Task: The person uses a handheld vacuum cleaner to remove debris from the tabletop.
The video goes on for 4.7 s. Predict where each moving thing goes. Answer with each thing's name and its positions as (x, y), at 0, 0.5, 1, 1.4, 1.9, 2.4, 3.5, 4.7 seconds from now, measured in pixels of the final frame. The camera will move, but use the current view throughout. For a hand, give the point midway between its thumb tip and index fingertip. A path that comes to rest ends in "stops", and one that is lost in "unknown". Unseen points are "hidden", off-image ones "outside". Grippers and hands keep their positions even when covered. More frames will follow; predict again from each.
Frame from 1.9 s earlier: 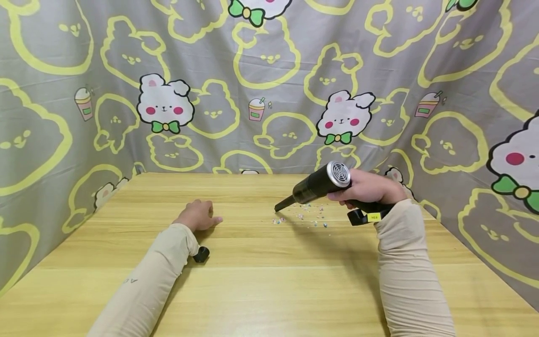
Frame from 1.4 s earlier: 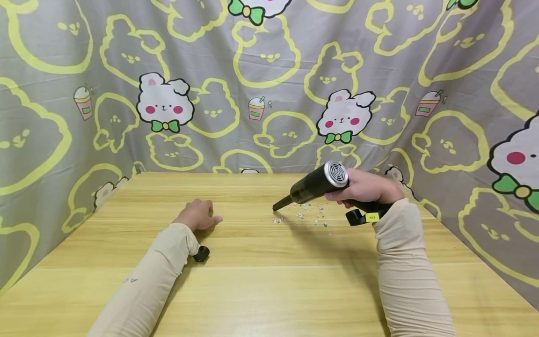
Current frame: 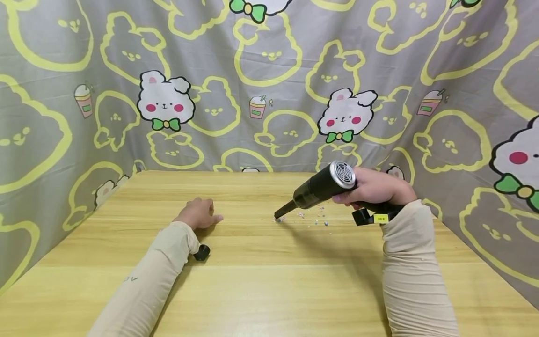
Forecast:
black handheld vacuum cleaner: (326, 183) (326, 184) (326, 184) (327, 184) (331, 183) (335, 182) stops
right hand: (335, 200) (336, 202) (336, 202) (337, 202) (341, 200) (346, 199) stops

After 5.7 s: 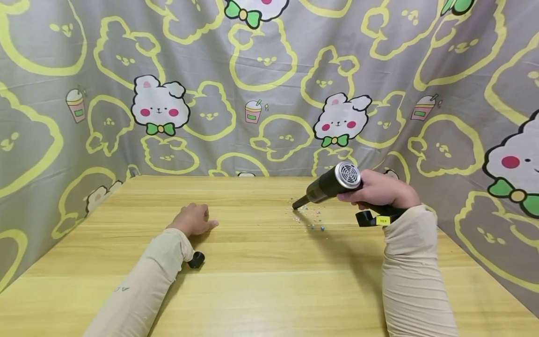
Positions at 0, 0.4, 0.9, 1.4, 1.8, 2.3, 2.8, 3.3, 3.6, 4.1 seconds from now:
right hand: (345, 201) (342, 200) (337, 198) (334, 197) stops

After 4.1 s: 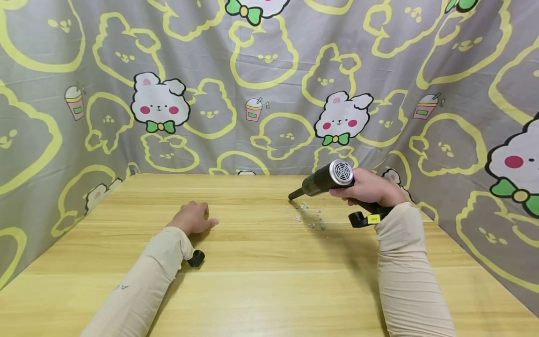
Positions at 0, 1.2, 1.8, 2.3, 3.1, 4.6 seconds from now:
black handheld vacuum cleaner: (328, 178) (329, 179) (332, 179) (333, 180) (334, 182) (338, 187)
right hand: (334, 193) (335, 194) (340, 195) (341, 198) (345, 200) (349, 204)

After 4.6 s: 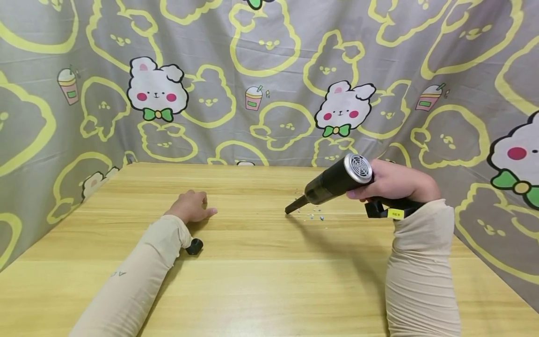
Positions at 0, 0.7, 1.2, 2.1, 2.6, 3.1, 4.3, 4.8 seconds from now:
black handheld vacuum cleaner: (340, 178) (347, 176) (347, 178) (343, 174) (341, 173) (337, 172) (338, 167) (337, 167)
right hand: (350, 196) (356, 192) (358, 194) (353, 192) (351, 193) (347, 190) (344, 184) (345, 185)

